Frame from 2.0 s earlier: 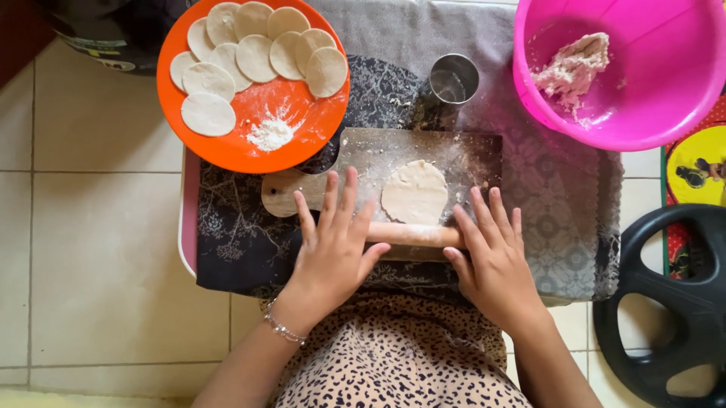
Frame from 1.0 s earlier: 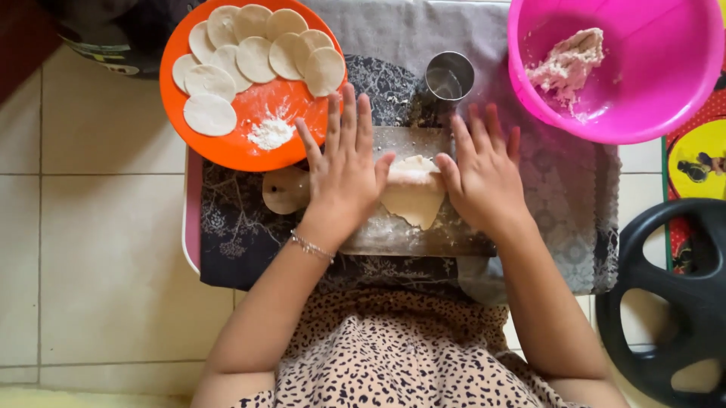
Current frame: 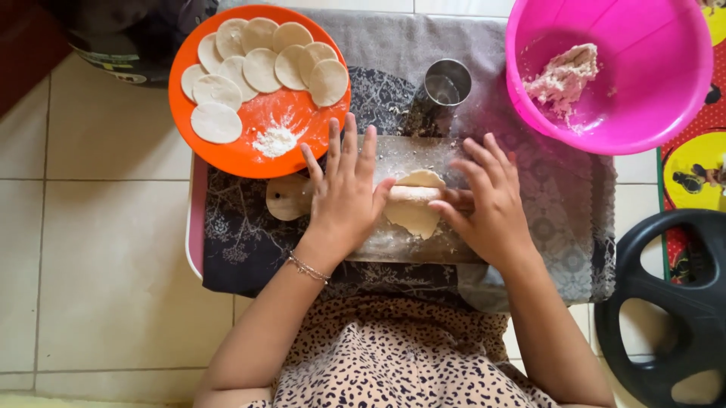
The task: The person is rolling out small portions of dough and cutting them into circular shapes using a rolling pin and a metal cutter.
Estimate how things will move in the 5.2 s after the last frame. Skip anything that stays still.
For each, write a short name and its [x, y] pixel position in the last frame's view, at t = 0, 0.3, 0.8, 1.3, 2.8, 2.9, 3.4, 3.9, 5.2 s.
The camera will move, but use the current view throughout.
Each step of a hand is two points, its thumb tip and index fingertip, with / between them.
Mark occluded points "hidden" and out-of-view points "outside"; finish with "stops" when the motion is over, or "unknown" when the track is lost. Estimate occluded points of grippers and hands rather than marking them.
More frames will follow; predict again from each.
wooden rolling pin: [413, 195] [412, 187] [411, 170] [410, 172] [416, 183] [417, 178] [419, 188] [422, 160] [458, 125]
flattened dough piece: [416, 206] [416, 206] [416, 206] [416, 206] [416, 206] [416, 206] [416, 206] [416, 206] [428, 193]
left hand: [394, 178]/[372, 127] [390, 200]/[378, 163] [377, 183]/[371, 156] [371, 184]/[379, 156] [394, 158]/[377, 106] [394, 145]/[376, 94] [396, 161]/[378, 108] [397, 112]/[370, 62] [430, 190]/[417, 159]
right hand: [429, 206]/[452, 161] [438, 205]/[450, 174] [443, 186]/[446, 156] [442, 194]/[448, 158] [447, 160]/[466, 123] [448, 147]/[466, 114] [452, 168]/[472, 131] [461, 113]/[478, 88] [486, 161]/[486, 131]

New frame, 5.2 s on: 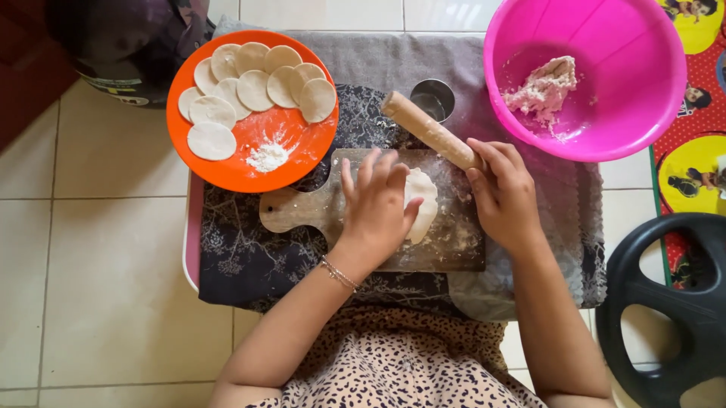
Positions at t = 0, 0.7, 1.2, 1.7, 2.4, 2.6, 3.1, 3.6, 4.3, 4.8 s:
wooden rolling pin: [440, 138] [451, 133] [454, 132] [457, 128] [511, 128] [503, 130] [422, 206] [410, 203] [418, 202] [419, 210]
flattened dough piece: [415, 204] [411, 204] [412, 205] [415, 206] [433, 243] [420, 221] [414, 207] stops
left hand: [419, 201]/[405, 172] [400, 206]/[385, 174] [393, 194]/[388, 177] [407, 201]/[392, 188] [428, 222]/[441, 208] [420, 204]/[429, 191] [391, 181]/[386, 165] [394, 218]/[392, 196] [384, 212]/[388, 190] [379, 219]/[387, 195]
right hand: [469, 171]/[467, 143] [477, 168]/[482, 141] [478, 168]/[486, 140] [471, 171]/[490, 145] [499, 164]/[530, 139] [490, 168]/[519, 141] [447, 223]/[445, 194] [450, 184]/[447, 176] [445, 173]/[454, 133] [448, 184]/[456, 143]

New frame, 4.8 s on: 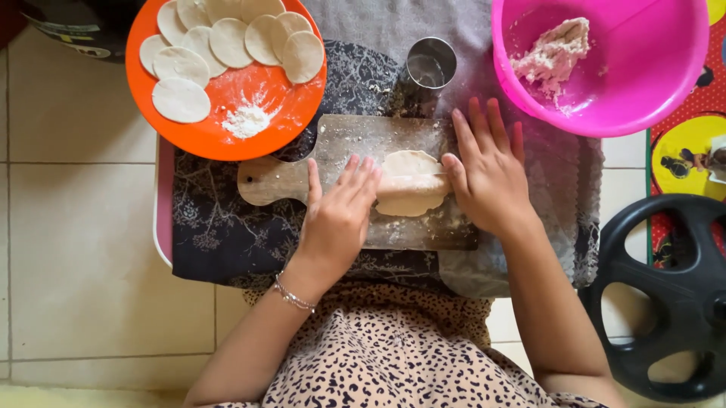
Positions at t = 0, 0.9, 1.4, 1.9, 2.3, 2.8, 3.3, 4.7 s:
wooden rolling pin: [414, 186] [420, 204] [426, 208] [439, 231] [433, 252] [433, 197] [433, 201] [430, 225]
flattened dough piece: [411, 184] [411, 184] [413, 182] [419, 183] [428, 188] stops
left hand: [370, 195]/[380, 170] [386, 225]/[386, 201] [390, 225]/[392, 205] [413, 251]/[410, 226] [378, 253]/[384, 238] [399, 199]/[389, 179] [395, 211]/[382, 158] [392, 261]/[389, 210]
right hand: [446, 159]/[457, 113] [451, 200]/[457, 180] [435, 191]/[448, 178] [444, 182]/[449, 170] [480, 190]/[475, 182] [469, 173]/[485, 193] [471, 185]/[479, 143] [458, 232]/[478, 186]

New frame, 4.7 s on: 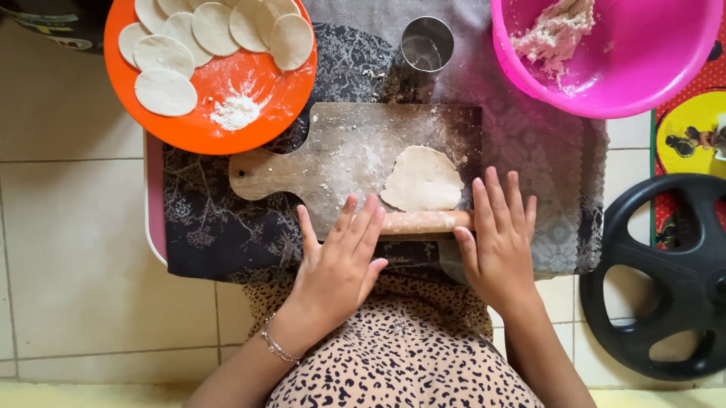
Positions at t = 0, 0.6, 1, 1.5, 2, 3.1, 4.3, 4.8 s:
wooden rolling pin: [427, 222] [423, 228] [422, 225] [443, 228] [435, 199] [434, 178] [437, 181] [441, 159]
left hand: [388, 259]/[384, 208] [382, 242]/[383, 216] [381, 239]/[380, 215] [379, 248]/[381, 223] [383, 206]/[386, 182] [412, 121]/[381, 62] [410, 138]/[387, 76] [407, 80]/[375, 23]
right hand: [456, 228]/[476, 181] [440, 234]/[447, 219] [446, 223]/[451, 221] [604, 55]/[627, 58] [511, 155]/[505, 134] [469, 142]/[485, 105] [463, 152]/[478, 107] [488, 105]/[490, 91]

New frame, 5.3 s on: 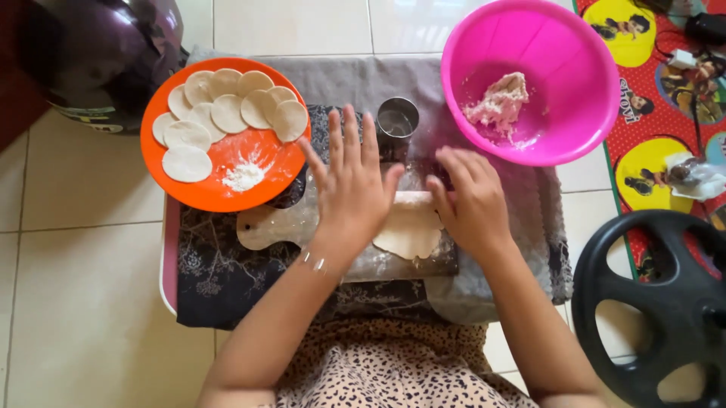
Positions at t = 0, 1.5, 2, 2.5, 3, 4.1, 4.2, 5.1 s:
wooden rolling pin: [417, 202] [430, 164] [463, 171] [485, 184] [476, 178] [375, 204] [375, 203] [381, 217]
flattened dough piece: [408, 230] [427, 221] [428, 223] [428, 176] [383, 203] stops
left hand: [401, 164]/[366, 115] [428, 206]/[424, 189] [427, 198]/[430, 194] [419, 168]/[418, 163] [369, 220]/[368, 222] [371, 232]/[338, 172] [369, 231]/[338, 170] [376, 273]/[344, 203]
right hand: [431, 182]/[438, 151] [444, 198]/[444, 166] [467, 208]/[475, 175] [486, 219]/[496, 192] [478, 214]/[486, 188] [405, 174]/[411, 144] [405, 175]/[412, 140] [411, 206]/[420, 165]

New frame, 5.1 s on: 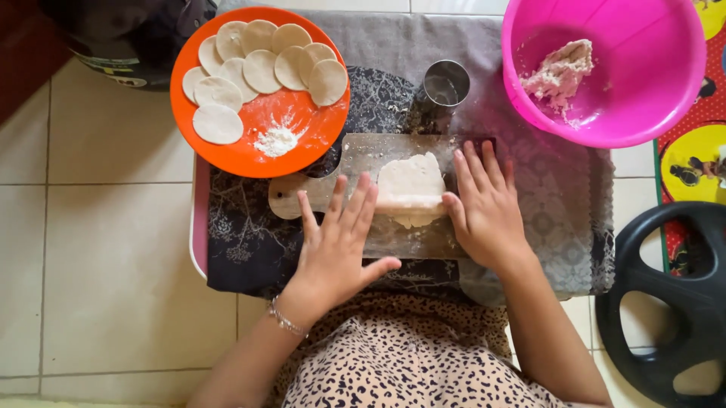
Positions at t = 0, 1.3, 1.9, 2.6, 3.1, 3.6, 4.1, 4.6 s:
wooden rolling pin: [411, 205] [409, 216] [410, 221] [412, 181] [412, 182] [416, 156] [423, 129] [428, 125]
left hand: [402, 263]/[374, 187] [399, 280]/[370, 204] [403, 291]/[370, 217] [386, 187]/[359, 133] [387, 184]/[361, 132] [394, 119]/[374, 79] [395, 187]/[387, 155] [402, 182]/[398, 149]
right hand: [444, 195]/[457, 151] [443, 218]/[455, 173] [444, 230]/[458, 184] [449, 149]/[474, 99] [451, 148]/[474, 102] [420, 174]/[423, 144] [452, 131]/[450, 120] [432, 173]/[433, 145]

